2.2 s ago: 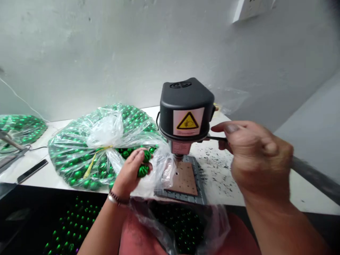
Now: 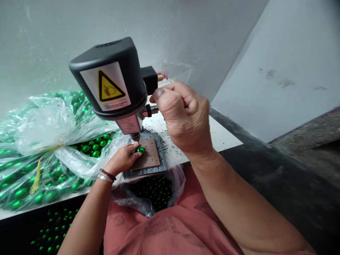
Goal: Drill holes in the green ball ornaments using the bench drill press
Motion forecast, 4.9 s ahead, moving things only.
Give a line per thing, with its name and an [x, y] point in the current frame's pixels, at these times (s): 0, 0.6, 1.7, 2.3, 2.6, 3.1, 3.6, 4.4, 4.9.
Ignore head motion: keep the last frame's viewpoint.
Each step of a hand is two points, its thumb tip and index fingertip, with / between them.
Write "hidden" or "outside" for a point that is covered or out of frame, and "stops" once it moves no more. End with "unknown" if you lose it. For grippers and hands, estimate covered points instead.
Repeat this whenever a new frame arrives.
shiny green ball ornament: [140, 150] [142, 149] [142, 151] [139, 154] [142, 171] hidden hidden hidden hidden
shiny green ball ornament: hidden hidden hidden hidden hidden [113, 181] [123, 152] [140, 152] [137, 153]
drill press lever with red knob: [158, 109] [157, 110] [156, 120] [154, 109] [154, 111] [157, 111] [156, 111] [158, 112] [156, 117]
left hand: [141, 153]/[144, 147] [145, 154]/[146, 151] [143, 155]/[144, 154] [142, 161]/[143, 152] [143, 182]/[148, 164] [120, 146]/[127, 157] [132, 150]/[130, 144] [146, 155]/[145, 145] [145, 155]/[144, 145]
right hand: [159, 88]/[156, 108] [160, 88]/[155, 108] [161, 131]/[153, 123] [154, 82]/[146, 92] [155, 85]/[148, 100] [157, 86]/[149, 103] [157, 86]/[149, 101] [159, 89]/[151, 102] [160, 124]/[151, 122]

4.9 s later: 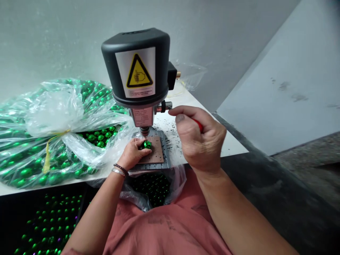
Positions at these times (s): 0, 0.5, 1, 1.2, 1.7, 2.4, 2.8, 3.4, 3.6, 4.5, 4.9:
shiny green ball ornament: [147, 145] [144, 146] [141, 162] [146, 192] hidden hidden hidden hidden hidden hidden hidden
shiny green ball ornament: hidden hidden hidden hidden hidden [109, 139] [144, 157] [143, 145] [145, 145] stops
shiny green ball ornament: hidden hidden hidden hidden hidden [105, 150] [138, 180] hidden hidden hidden hidden
drill press lever with red knob: [174, 110] [171, 119] [175, 100] [174, 101] [176, 100] [177, 103] [178, 103] [179, 103] [180, 103] [180, 104] [176, 106]
left hand: [150, 150]/[149, 141] [150, 150]/[148, 142] [148, 167]/[150, 152] [124, 139]/[126, 134] [121, 138]/[122, 128] [107, 130]/[112, 132] [150, 159]/[149, 152] [146, 149]/[144, 139] [147, 150]/[145, 140] [149, 151]/[150, 142] [150, 150]/[149, 146]
right hand: [178, 118]/[168, 115] [175, 132]/[167, 128] [183, 74]/[169, 90] [184, 77]/[169, 91] [182, 79]/[170, 93] [184, 83]/[171, 95] [183, 87]/[172, 98] [184, 86]/[174, 102] [185, 87]/[174, 101] [186, 87]/[175, 102] [182, 94]/[180, 112]

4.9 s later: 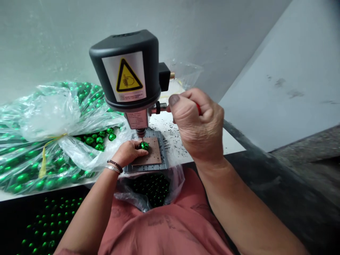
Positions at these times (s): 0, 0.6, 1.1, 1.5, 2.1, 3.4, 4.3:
shiny green ball ornament: [144, 147] [144, 147] [145, 147] [141, 150] [151, 181] hidden hidden
drill press lever with red knob: [168, 108] [166, 117] [166, 122] [167, 106] [167, 108] [172, 108] [167, 116]
left hand: [147, 152]/[147, 148] [147, 152]/[147, 148] [147, 152]/[146, 150] [144, 156]/[144, 150] [154, 183]/[150, 163] [142, 150]/[143, 142] [147, 150]/[144, 142]
right hand: [173, 97]/[173, 115] [169, 125]/[172, 137] [169, 131]/[167, 137] [173, 77]/[170, 100] [173, 84]/[173, 106] [176, 87]/[175, 111] [171, 121]/[173, 132]

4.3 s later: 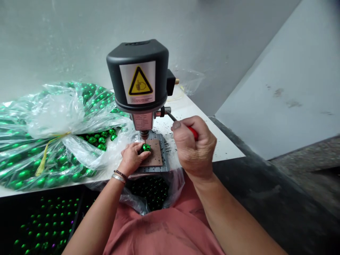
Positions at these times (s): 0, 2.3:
drill press lever with red knob: [173, 118] [172, 96]
clear bag of green ornaments with yellow tie: [58, 137] [39, 134]
left hand: [149, 151]/[146, 144] [64, 82]/[63, 71]
right hand: [177, 124]/[178, 134] [177, 67]/[175, 98]

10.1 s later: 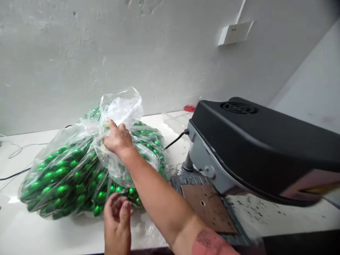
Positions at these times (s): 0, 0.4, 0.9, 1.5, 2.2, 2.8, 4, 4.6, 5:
clear bag of green ornaments with yellow tie: [98, 164] [99, 163] [99, 169] [99, 167] [94, 157] [95, 160] [100, 167] [105, 169] [109, 170]
left hand: [127, 198]/[118, 195] [133, 169]/[130, 168] [120, 203]/[101, 194] [131, 186]/[117, 184] unknown
right hand: [101, 137]/[109, 122] [155, 160]/[153, 156] [162, 188]/[168, 168] [163, 184]/[158, 179] [147, 165]/[148, 162] [149, 166]/[148, 153] [174, 216]/[166, 203] [164, 211]/[160, 196] [167, 211]/[164, 198]

